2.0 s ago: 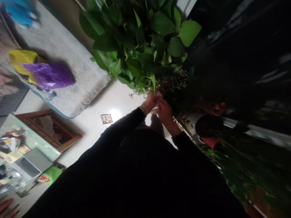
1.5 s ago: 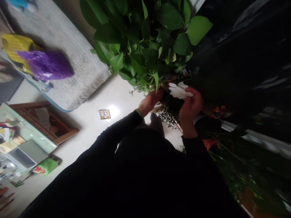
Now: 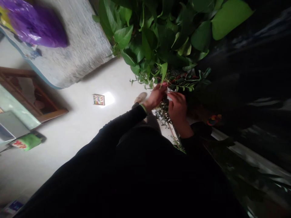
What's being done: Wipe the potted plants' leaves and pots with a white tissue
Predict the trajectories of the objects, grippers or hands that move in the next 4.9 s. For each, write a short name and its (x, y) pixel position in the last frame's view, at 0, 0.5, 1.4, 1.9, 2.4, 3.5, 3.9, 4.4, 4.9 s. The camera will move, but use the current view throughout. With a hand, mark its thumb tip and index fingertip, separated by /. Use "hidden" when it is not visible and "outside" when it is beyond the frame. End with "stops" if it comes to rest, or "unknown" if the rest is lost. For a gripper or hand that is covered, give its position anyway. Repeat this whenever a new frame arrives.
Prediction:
white tissue: (169, 96) (174, 101) (197, 73) (172, 80) (176, 79) (170, 86) (171, 85) (172, 81) (174, 79)
left hand: (165, 86)/(166, 84) (163, 85)/(163, 85) (168, 88)/(172, 89) (165, 90)/(167, 90) (171, 84)/(171, 82) (167, 84)/(168, 81) (167, 83)/(170, 82) (168, 85)/(170, 84) (169, 82)/(173, 79)
right hand: (170, 99)/(165, 94) (180, 100)/(175, 97) (196, 78)/(194, 71) (169, 89)/(165, 86) (172, 91)/(168, 85) (193, 55)/(185, 66) (182, 71)/(180, 76) (180, 82)/(175, 79) (179, 89)/(176, 89)

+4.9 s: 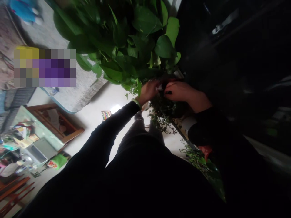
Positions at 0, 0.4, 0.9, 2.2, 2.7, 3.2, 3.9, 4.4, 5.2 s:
white tissue: (160, 87) (164, 82) (166, 80) (164, 79) (179, 72) (173, 70) (170, 72) (183, 74) hidden
left hand: (155, 91)/(159, 86) (161, 81)/(163, 79) (162, 80)/(166, 80) (162, 77)/(164, 75) (173, 74)/(175, 74) (166, 74)/(170, 73) (166, 73)/(168, 72) (181, 73)/(182, 74) unknown
right hand: (165, 95)/(163, 95) (164, 96)/(162, 95) (165, 96)/(166, 93) (166, 94)/(166, 91) (168, 94)/(167, 93) (167, 94)/(165, 92) (167, 94)/(167, 93) (170, 92)/(169, 89) (193, 66)/(191, 68)

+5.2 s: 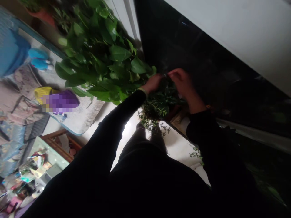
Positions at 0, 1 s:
right hand: (168, 75)/(167, 76) (182, 118)/(180, 117)

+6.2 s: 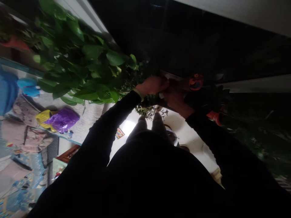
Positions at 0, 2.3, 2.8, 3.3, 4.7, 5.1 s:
white tissue: hidden (173, 75) (172, 73) (169, 71) (166, 73) (162, 76)

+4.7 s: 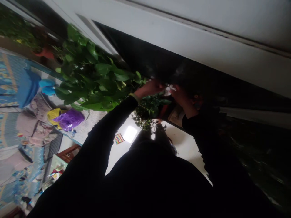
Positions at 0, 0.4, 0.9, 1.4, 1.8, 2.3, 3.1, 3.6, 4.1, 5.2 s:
white tissue: (169, 90) (164, 92) (167, 94) (171, 100) (158, 88) (156, 87) (152, 88) (158, 88) (161, 89) (175, 108)
left hand: (161, 89)/(161, 91) (155, 101)/(158, 102) (155, 102)/(158, 103) (155, 102)/(157, 103) (154, 103)/(157, 104) (154, 103)/(156, 104) (154, 102)/(157, 104) (154, 102)/(156, 103) (154, 101)/(157, 102) (159, 90)/(165, 81)
right hand: (169, 91)/(167, 86) (163, 93)/(162, 90) (164, 94)/(164, 92) (170, 98)/(169, 96) (161, 88)/(155, 86) (155, 85)/(153, 86) (154, 86)/(153, 87) (162, 88)/(158, 87) (165, 90)/(162, 87) (173, 108)/(174, 104)

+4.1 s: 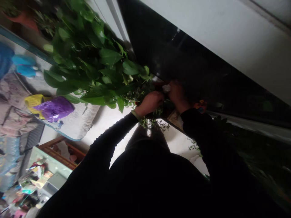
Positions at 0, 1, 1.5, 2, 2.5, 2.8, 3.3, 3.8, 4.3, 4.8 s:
white tissue: (166, 88) (178, 109) (167, 116) (165, 120) (162, 125) (167, 129) (161, 132) (138, 122) (97, 113) (85, 118)
left hand: (161, 101)/(162, 102) (167, 89)/(174, 81) (161, 102)/(163, 101) (160, 130)/(163, 130) (156, 128)/(159, 127) (158, 131)/(158, 124) (156, 135)/(153, 132) (123, 129)/(118, 118) (70, 107)/(76, 105) (62, 116)/(66, 103)
right hand: (171, 90)/(167, 86) (176, 109)/(178, 105) (169, 115)/(166, 110) unknown

